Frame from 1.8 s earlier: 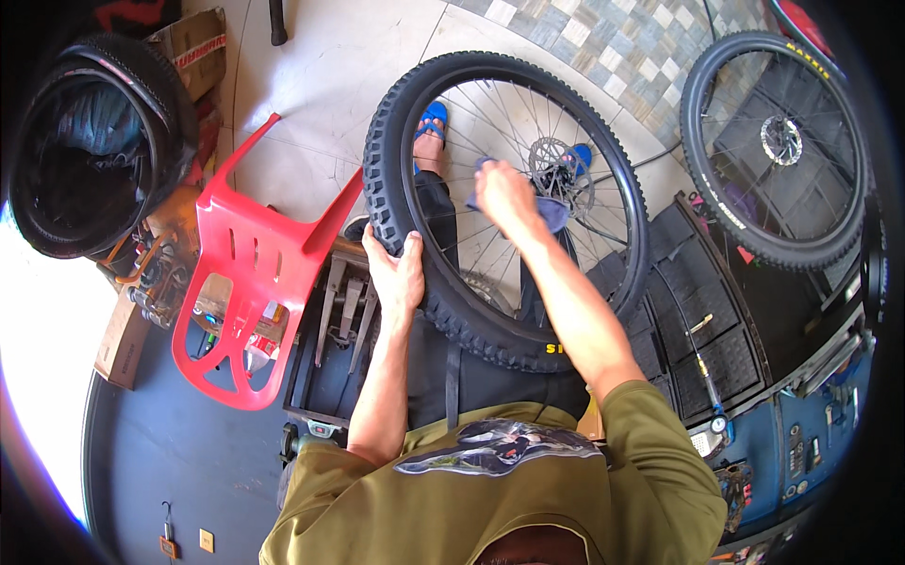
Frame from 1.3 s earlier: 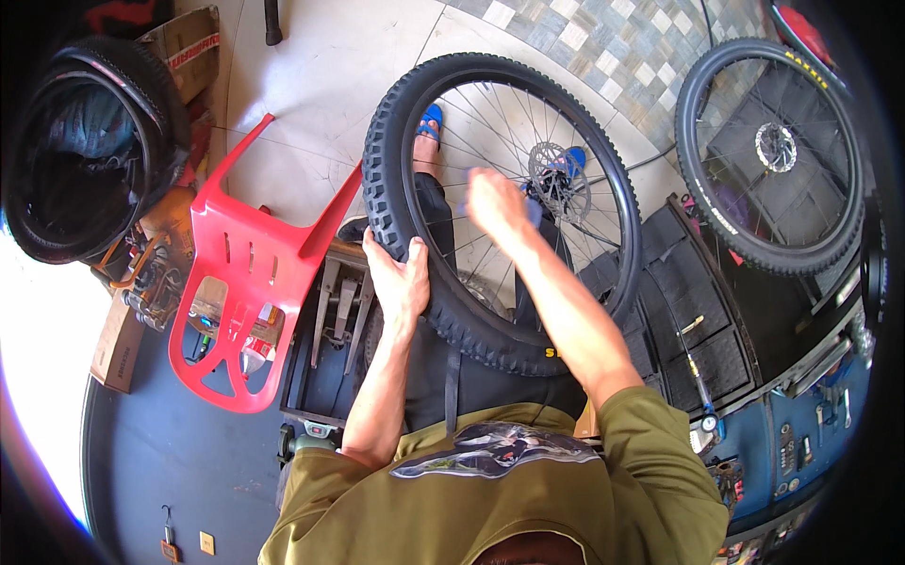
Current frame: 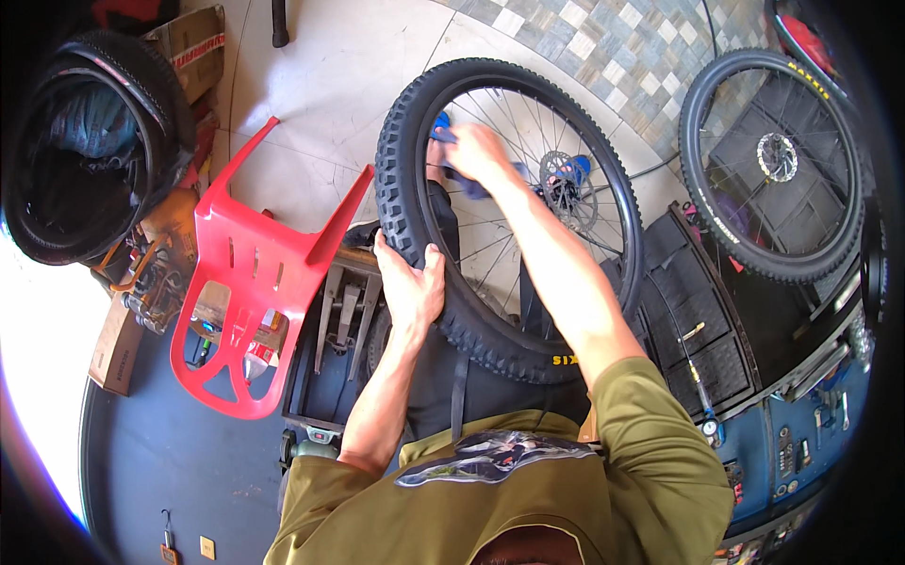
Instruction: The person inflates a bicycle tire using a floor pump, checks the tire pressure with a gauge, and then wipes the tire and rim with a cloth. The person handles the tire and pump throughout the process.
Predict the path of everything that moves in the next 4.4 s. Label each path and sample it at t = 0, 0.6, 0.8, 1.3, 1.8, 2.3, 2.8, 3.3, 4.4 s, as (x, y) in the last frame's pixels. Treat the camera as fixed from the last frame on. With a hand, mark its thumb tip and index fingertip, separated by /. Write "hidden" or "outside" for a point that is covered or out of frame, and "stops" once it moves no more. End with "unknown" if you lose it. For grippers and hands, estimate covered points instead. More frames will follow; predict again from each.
blue-purple cloth: (461, 158) (513, 217) (445, 231) (448, 229) (470, 271) (501, 292) (537, 307) (530, 317) (555, 293)
left hand: (432, 247)/(377, 230) (412, 241)/(368, 233) (411, 238)/(365, 228) (417, 234)/(370, 222) (412, 235)/(366, 223) (402, 227)/(363, 218) (396, 230)/(360, 225) stops
right hand: (458, 150)/(462, 145) (506, 211)/(512, 207) (449, 233)/(450, 222) (452, 247)/(450, 230) (483, 283)/(481, 268) (511, 305)/(505, 285) (530, 311)/(540, 300) (529, 309)/(537, 308) (541, 296)/(543, 286)

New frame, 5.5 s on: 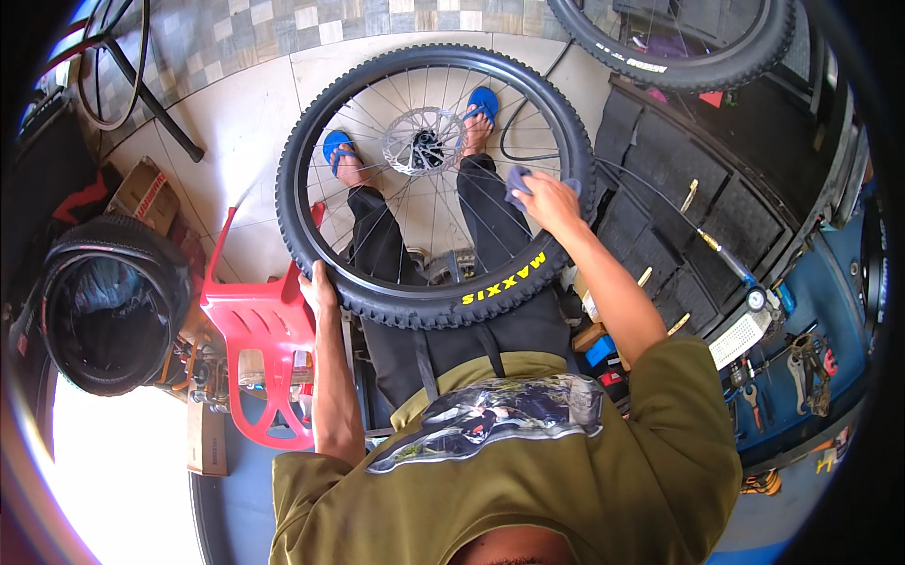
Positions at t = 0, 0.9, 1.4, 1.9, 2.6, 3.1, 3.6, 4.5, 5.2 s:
blue-purple cloth: (530, 186) (504, 180) (556, 167) (552, 171) (539, 132) (542, 131) (517, 116) (508, 154) (499, 153)
right hand: (513, 195)/(522, 190) (467, 185)/(468, 181) (536, 173)/(546, 167) (543, 173)/(544, 164) (528, 139)/(534, 135) (535, 126)/(537, 122) (523, 133)/(517, 125) (522, 173)/(509, 160) (517, 179)/(505, 158)

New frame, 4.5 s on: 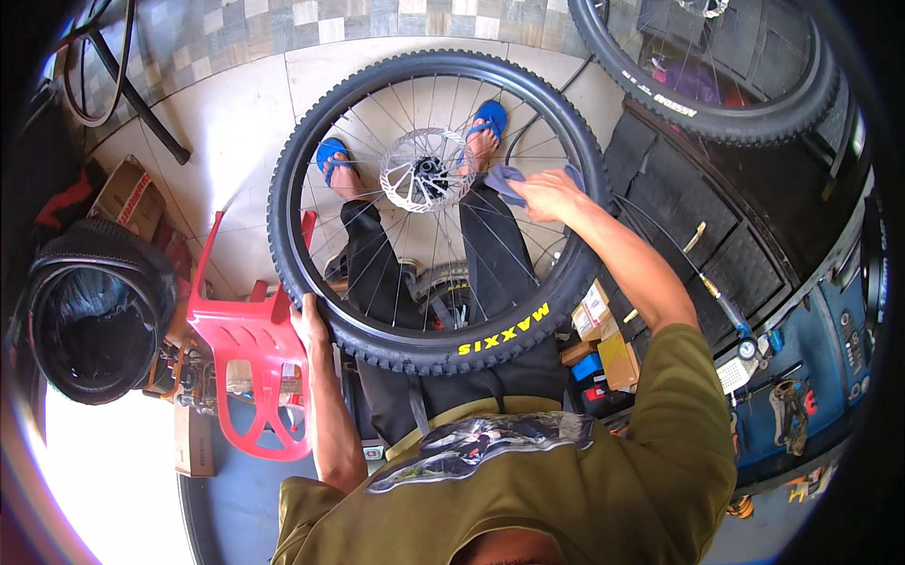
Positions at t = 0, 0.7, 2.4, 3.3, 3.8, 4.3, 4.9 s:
blue-purple cloth: (516, 184) (506, 180) (511, 124) (470, 118) (455, 100) (430, 87) (422, 104)
left hand: (308, 293)/(306, 295) (307, 290)/(305, 293) (312, 315)/(303, 318) (311, 305)/(308, 306) (314, 307)/(303, 311) (319, 304)/(306, 310) (322, 303)/(311, 306)
right hand: (530, 205)/(516, 189) (523, 210)/(512, 185) (489, 111)/(483, 104) (461, 112)/(452, 106) (439, 116)/(437, 108) (423, 91)/(413, 89) (407, 101)/(400, 93)

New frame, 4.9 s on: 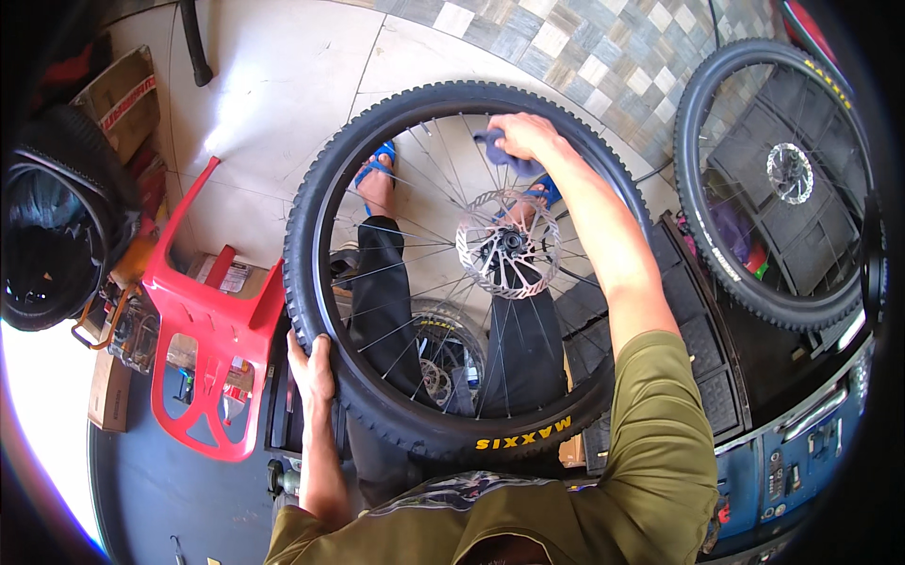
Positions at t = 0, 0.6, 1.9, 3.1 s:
black Maxxis bicycle wheel: (470, 270) (465, 271) (455, 276) (482, 298)
blue-purple cloth: (505, 150) (459, 189) (444, 187) (724, 277)
left hand: (322, 336)/(300, 326) (326, 335)/(308, 324) (338, 326)/(312, 314) (368, 416)/(389, 378)
right hand: (492, 139)/(486, 126) (452, 197)/(452, 182) (447, 196)/(438, 185) (750, 267)/(745, 251)

